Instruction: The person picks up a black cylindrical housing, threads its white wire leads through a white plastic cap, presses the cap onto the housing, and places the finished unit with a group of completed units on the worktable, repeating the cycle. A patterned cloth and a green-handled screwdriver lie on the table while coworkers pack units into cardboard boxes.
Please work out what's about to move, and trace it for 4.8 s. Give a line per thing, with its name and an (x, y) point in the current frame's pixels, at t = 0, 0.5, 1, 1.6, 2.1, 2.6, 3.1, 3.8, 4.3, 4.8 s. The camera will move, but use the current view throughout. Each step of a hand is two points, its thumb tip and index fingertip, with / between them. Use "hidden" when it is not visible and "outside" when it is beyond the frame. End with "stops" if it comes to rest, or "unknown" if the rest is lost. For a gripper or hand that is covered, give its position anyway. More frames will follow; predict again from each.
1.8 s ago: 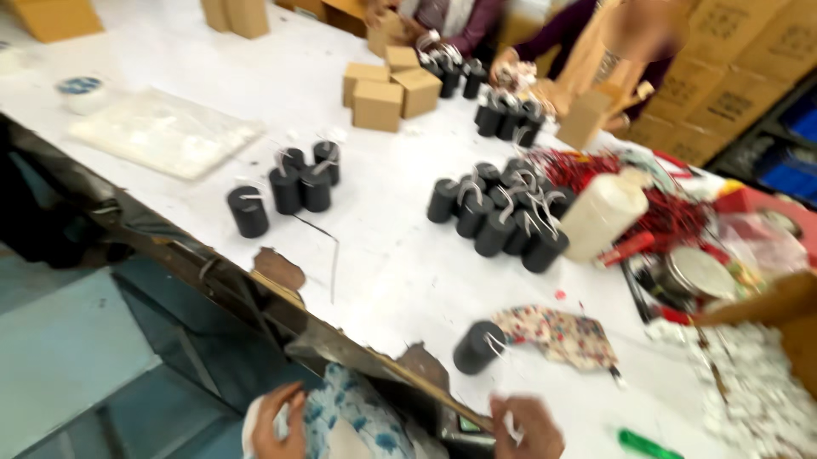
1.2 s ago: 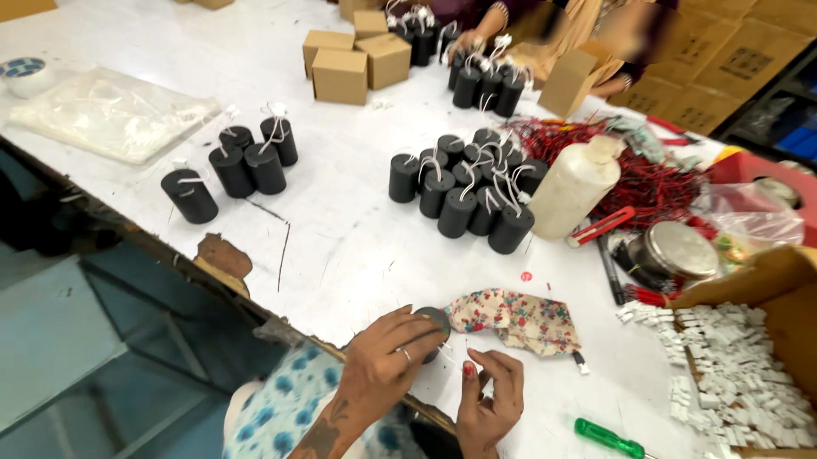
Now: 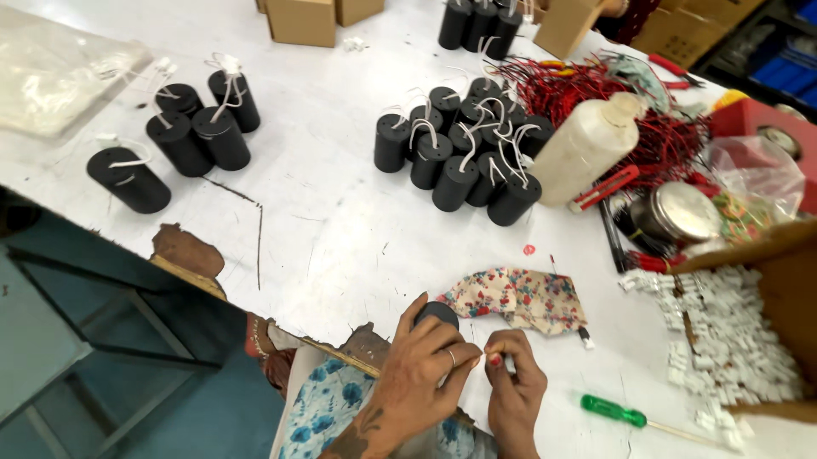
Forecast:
left hand: (471, 362)/(475, 358) (468, 361)/(470, 356) (464, 366)/(469, 367) (474, 361)/(479, 356) (472, 369)/(477, 364) (473, 355)/(479, 352) (473, 361)/(485, 349) (486, 354)/(487, 351) stops
right hand: (488, 356)/(489, 354) (489, 347)/(490, 342) (492, 354)/(480, 356) (490, 364)/(492, 352) (494, 378)/(490, 371) (491, 360)/(498, 351) (493, 353)/(501, 344) (500, 358)/(500, 353) (496, 356)/(499, 354) (496, 350)/(497, 352)

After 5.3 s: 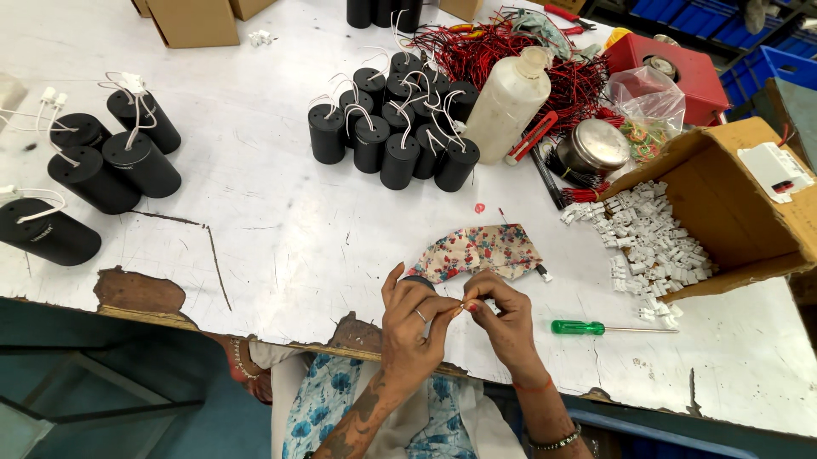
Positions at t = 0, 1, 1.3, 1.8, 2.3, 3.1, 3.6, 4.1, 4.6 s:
white plastic connector cap: hidden (489, 310) (490, 308) (493, 305) (496, 301) (471, 307) (474, 312) (471, 309) (472, 303)
right hand: (465, 302)/(468, 303) (469, 312)/(465, 303) (469, 316)/(464, 309) (471, 314)/(468, 307) (486, 310)/(472, 289) (475, 311)/(466, 294) (476, 319)/(470, 302) (469, 318)/(463, 300) (469, 313)/(463, 297)

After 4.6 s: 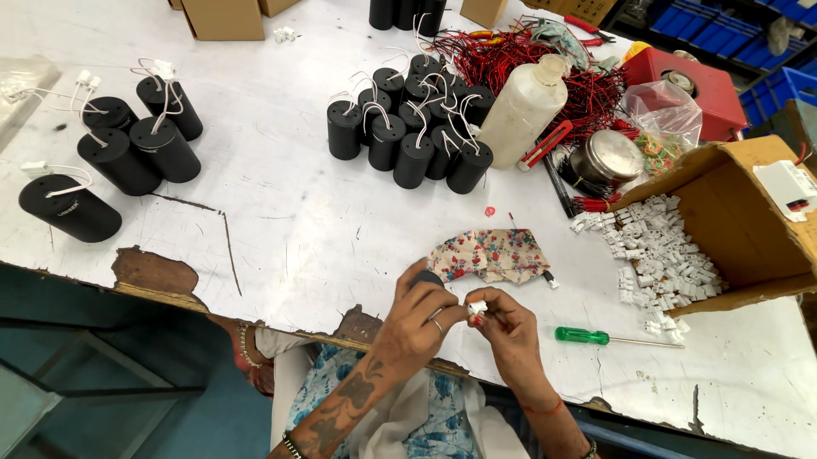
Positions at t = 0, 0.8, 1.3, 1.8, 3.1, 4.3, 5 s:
black cylindrical housing: (426, 279) (425, 278) (424, 279) (421, 278) (420, 282) (429, 289) (181, 171)
white plastic connector cap: (477, 307) (476, 307) (477, 302) (481, 305) (475, 311) (486, 293) (220, 133)
left hand: (455, 317)/(464, 311) (451, 313)/(456, 307) (454, 311)/(458, 303) (457, 308)/(456, 304) (450, 312)/(456, 310) (455, 310)/(426, 243) (227, 174)/(126, 147)
right hand: (474, 318)/(469, 301) (474, 316)/(469, 300) (473, 311)/(468, 294) (479, 313)/(476, 294) (473, 318)/(467, 306) (492, 298)/(485, 279) (465, 284)/(467, 268)

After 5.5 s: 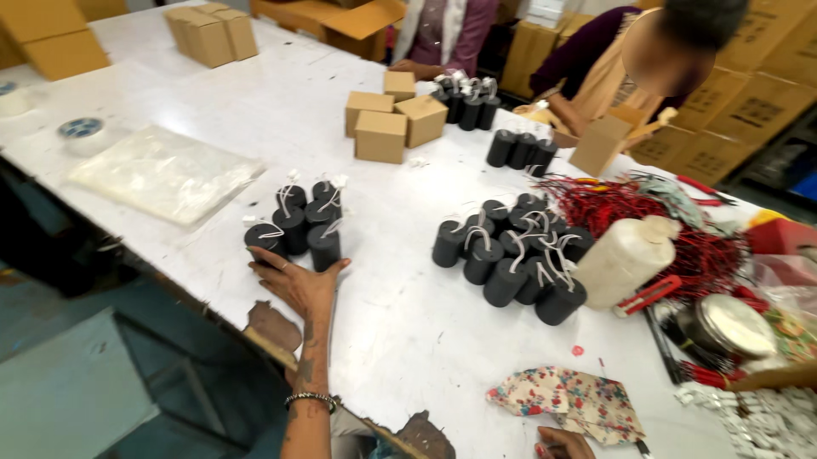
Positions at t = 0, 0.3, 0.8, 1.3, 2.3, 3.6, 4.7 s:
black cylindrical housing: (324, 249) (323, 215) (331, 217) stops
white plastic connector cap: (360, 219) (362, 212) (365, 201) stops
black cylindrical housing: (266, 242) (291, 201) (299, 205) stops
black cylindrical housing: (290, 228) (321, 190) (335, 185) stops
black cylindrical housing: (323, 217) (349, 209) (358, 208) stops
black cylindrical housing: (327, 195) (343, 181) (359, 178) stops
black cylindrical housing: (292, 199) (304, 177) (312, 176) stops
black cylindrical housing: (447, 244) (447, 244) (455, 243) (434, 315) (493, 389) (466, 422) (510, 450)
floral patterned cloth: (569, 402) (569, 402) (569, 402) (557, 399) (541, 356) (497, 364) (498, 389)
left hand: (350, 257)/(246, 247) (358, 222)/(263, 196) (463, 256)/(453, 205) (453, 339)/(421, 268) (491, 401)/(468, 363) (472, 440)/(476, 390) outside/(494, 418)
right hand: (525, 424)/(535, 408) (521, 425)/(529, 409) (537, 452)/(537, 437) (605, 405)/(598, 381) (537, 386)/(546, 388) (485, 396)/(489, 383) (501, 385)/(504, 382)

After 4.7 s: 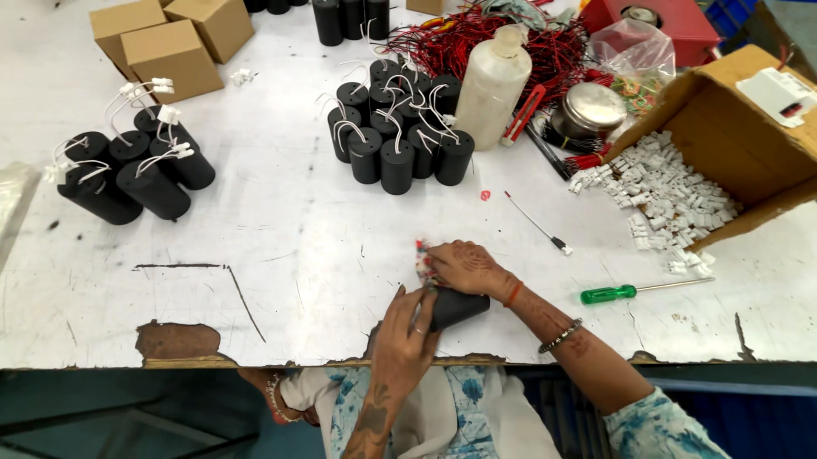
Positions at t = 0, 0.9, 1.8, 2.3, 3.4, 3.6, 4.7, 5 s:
black cylindrical housing: (457, 306) (475, 305) (475, 311) (461, 334) (400, 293) (396, 296) (457, 329) (458, 324)
floral patterned cloth: (426, 264) (460, 259) (470, 267) (456, 287) (462, 355) (529, 283) (455, 297) (499, 321)
left hand: (438, 331)/(432, 291) (463, 335)/(447, 299) (466, 337)/(444, 295) (467, 364)/(443, 318) (362, 278)/(382, 273) (353, 280)/(377, 271) (481, 334)/(416, 265) (476, 339)/(415, 267)
right hand: (431, 258)/(432, 254) (472, 264)/(475, 262) (494, 252)/(478, 265) (470, 287)/(458, 291) (470, 323)/(461, 312) (554, 270)/(537, 256) (472, 326)/(447, 304) (510, 322)/(496, 315)

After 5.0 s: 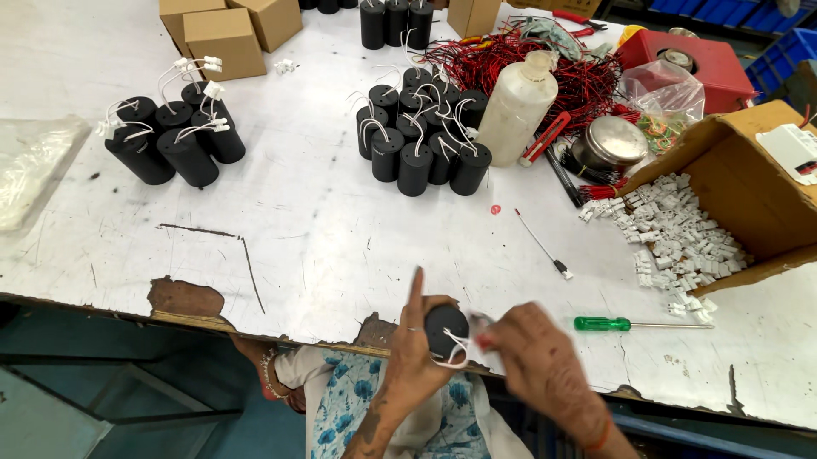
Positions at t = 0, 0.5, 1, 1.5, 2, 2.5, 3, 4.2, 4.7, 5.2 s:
black cylindrical housing: (447, 333) (425, 319) (427, 300) (408, 289) (415, 295) hidden hidden hidden hidden hidden
floral patterned cloth: (481, 330) (450, 291) (468, 301) (513, 252) (504, 280) stops
left hand: (463, 351)/(414, 270) (454, 339)/(392, 256) (449, 312)/(395, 246) (424, 301)/(385, 248) (417, 313)/(432, 282) (454, 298)/(455, 273) (462, 282)/(464, 278) (465, 286)/(469, 278) stops
right hand: (500, 340)/(487, 330) (470, 361)/(450, 341) (481, 339)/(465, 321) (467, 306)/(464, 278) (439, 303)/(437, 295) (469, 282)/(458, 272) (488, 275)/(476, 264) (477, 278)/(479, 265) (490, 280)/(478, 278) (485, 285)/(478, 281)

